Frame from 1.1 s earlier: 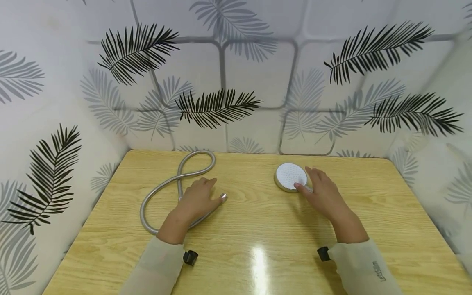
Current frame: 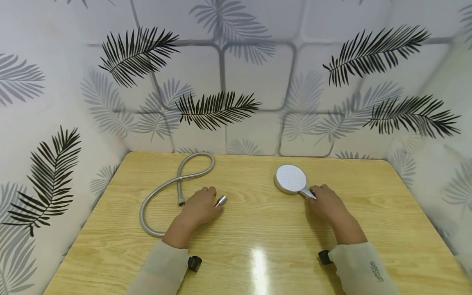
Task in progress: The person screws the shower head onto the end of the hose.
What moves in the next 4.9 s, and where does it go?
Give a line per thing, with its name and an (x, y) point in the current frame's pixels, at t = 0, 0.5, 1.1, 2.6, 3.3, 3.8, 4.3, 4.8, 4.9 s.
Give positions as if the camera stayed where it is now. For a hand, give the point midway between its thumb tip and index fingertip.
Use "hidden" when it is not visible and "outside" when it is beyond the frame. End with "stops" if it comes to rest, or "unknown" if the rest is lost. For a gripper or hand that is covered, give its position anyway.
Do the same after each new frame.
chrome shower head with white face: (302, 189) (301, 189) (300, 189) (302, 165) (302, 166) stops
left hand: (222, 199) (222, 201) (222, 201) (238, 197) (254, 200) stops
right hand: (304, 190) (301, 192) (299, 193) (292, 170) (289, 170) stops

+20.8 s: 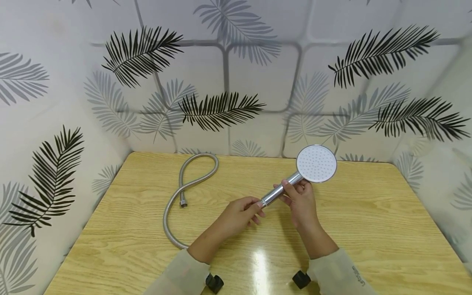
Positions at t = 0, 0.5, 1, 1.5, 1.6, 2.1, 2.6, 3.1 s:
chrome shower head with white face: (300, 175) (298, 175) (299, 176) (298, 178) (297, 178) (297, 183) (294, 186) (292, 188)
right hand: (285, 176) (285, 176) (284, 176) (284, 178) (283, 177) (284, 181) (281, 186) (279, 191)

